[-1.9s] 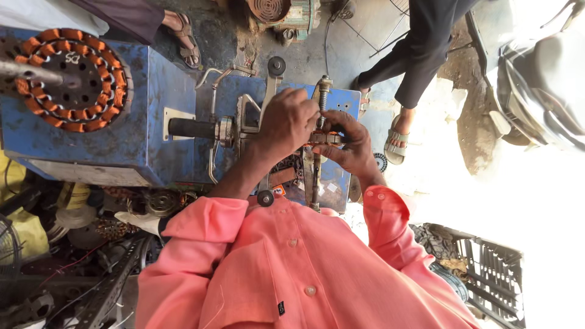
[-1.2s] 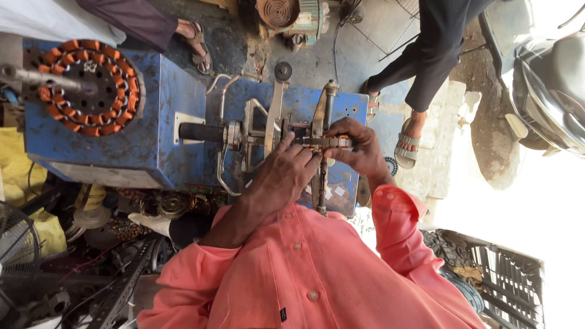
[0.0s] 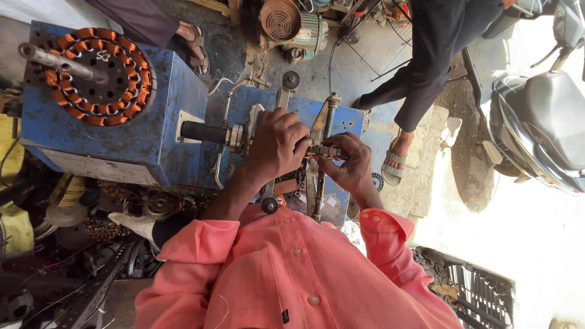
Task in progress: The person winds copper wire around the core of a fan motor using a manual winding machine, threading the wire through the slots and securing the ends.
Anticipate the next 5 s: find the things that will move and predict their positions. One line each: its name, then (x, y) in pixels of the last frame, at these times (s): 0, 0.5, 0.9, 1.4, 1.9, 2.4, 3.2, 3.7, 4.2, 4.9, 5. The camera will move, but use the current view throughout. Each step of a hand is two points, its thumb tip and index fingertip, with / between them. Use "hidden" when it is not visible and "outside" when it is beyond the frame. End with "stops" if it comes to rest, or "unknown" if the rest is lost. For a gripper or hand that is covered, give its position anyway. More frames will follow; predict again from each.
small stator core with copper windings: (327, 152) (326, 153) (315, 154) (308, 148) stops
left hand: (309, 142)/(302, 137) (318, 134)/(312, 126) (251, 157)/(254, 130) (256, 148)/(266, 138) (262, 149)/(270, 138) (261, 150)/(270, 139) (255, 178)/(256, 177) (248, 193)/(252, 175) (209, 193)/(209, 173) (209, 190)/(208, 186) (208, 192)/(207, 188)
right hand: (314, 159)/(326, 144) (357, 160)/(333, 154) (341, 160)/(321, 147) (339, 155)/(320, 144) (338, 156)/(318, 144) (331, 153)/(310, 142) (296, 183)/(342, 150) stops

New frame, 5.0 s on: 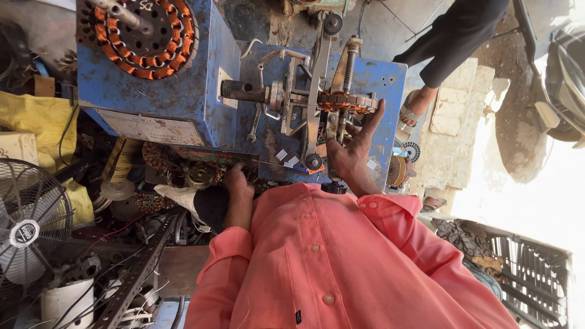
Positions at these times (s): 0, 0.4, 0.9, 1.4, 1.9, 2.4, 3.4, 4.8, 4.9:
small stator core with copper windings: (347, 102) (349, 101) (353, 102) (353, 103) (347, 109) (350, 109) (367, 109) stops
small steel wrench: (256, 123) (256, 123) hidden hidden hidden hidden (257, 154) (299, 46) (302, 37)
bent metal winding flyer arm: (262, 94) (262, 94) (270, 95) (268, 95) (269, 101) (272, 101) (263, 113) stops
left hand: (242, 162)/(241, 158) (265, 157)/(257, 146) (276, 135)/(270, 122) (301, 159)/(303, 148) (303, 160)/(299, 157) (299, 158)/(302, 149) (268, 163)/(264, 163) (304, 38)/(296, 39) (304, 51)/(297, 29)
right hand: (335, 141)/(385, 102) (335, 140)/(388, 100) (335, 139)/(387, 103) (337, 142)/(388, 103) (377, 84)/(352, 91) (334, 91)/(325, 93) (300, 108)/(312, 95) (304, 104)/(304, 84) (304, 102)/(303, 79)

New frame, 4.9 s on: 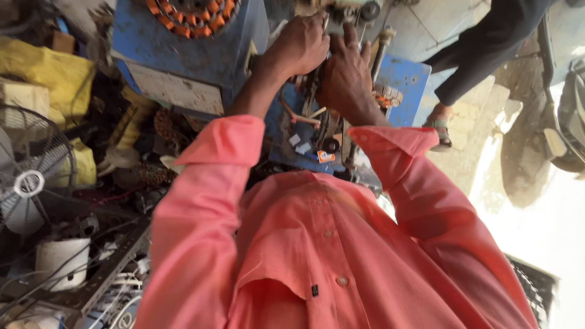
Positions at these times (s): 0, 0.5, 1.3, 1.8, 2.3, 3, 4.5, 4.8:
small stator core with copper windings: (386, 96) (386, 96) (386, 96) (386, 96) (386, 96) (386, 96) (371, 98) (371, 99)
small steel wrench: (325, 22) (258, 129) hidden hidden hidden hidden hidden (281, 122)
bent metal winding flyer arm: (283, 87) (283, 87) (283, 87) (282, 72) (285, 69) (279, 86) (297, 79) (297, 81)
left hand: (325, 37)/(320, 15) (263, 127)/(267, 121) (294, 126)/(293, 115) (298, 103)/(301, 106) (289, 114)/(295, 103) (288, 125)/(276, 96) (296, 79)/(286, 37) (292, 120)/(281, 92)
right hand: (319, 86)/(321, 63) (326, 87)/(325, 82) (317, 80)/(323, 69) (320, 85)/(321, 80) (311, 85)/(321, 74) (317, 89)/(320, 75) (353, 134)/(407, 98) (352, 131)/(406, 99)

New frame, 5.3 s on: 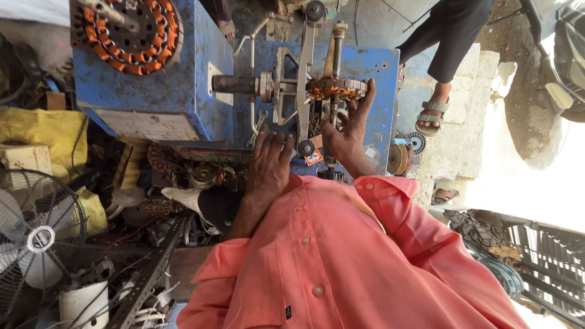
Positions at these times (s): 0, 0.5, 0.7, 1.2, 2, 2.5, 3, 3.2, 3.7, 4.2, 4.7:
left hand: (290, 154)/(291, 137) (246, 167)/(236, 155) (245, 165)/(235, 153) (242, 168)/(239, 159) (61, 45)/(85, 57) (68, 40)/(86, 52) (69, 38)/(88, 56) (69, 50)/(97, 69) (75, 53)/(104, 65) (70, 53)/(101, 65) (71, 48)/(74, 58)

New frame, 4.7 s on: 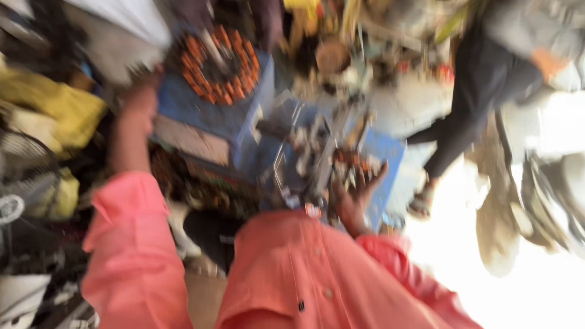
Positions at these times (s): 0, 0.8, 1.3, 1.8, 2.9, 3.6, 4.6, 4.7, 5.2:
left hand: (158, 64)/(149, 70) (150, 62)/(151, 75) (150, 63)/(149, 74) (153, 63)/(150, 71) (153, 66)/(160, 79) (153, 66)/(161, 82) stops

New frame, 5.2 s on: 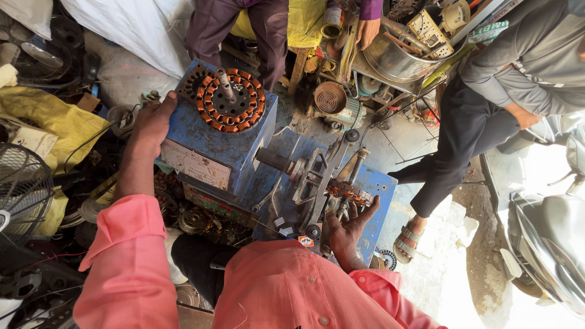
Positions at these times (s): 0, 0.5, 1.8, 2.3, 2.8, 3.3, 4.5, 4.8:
left hand: (171, 94)/(177, 108) (174, 91)/(161, 95) (174, 92)/(179, 106) stops

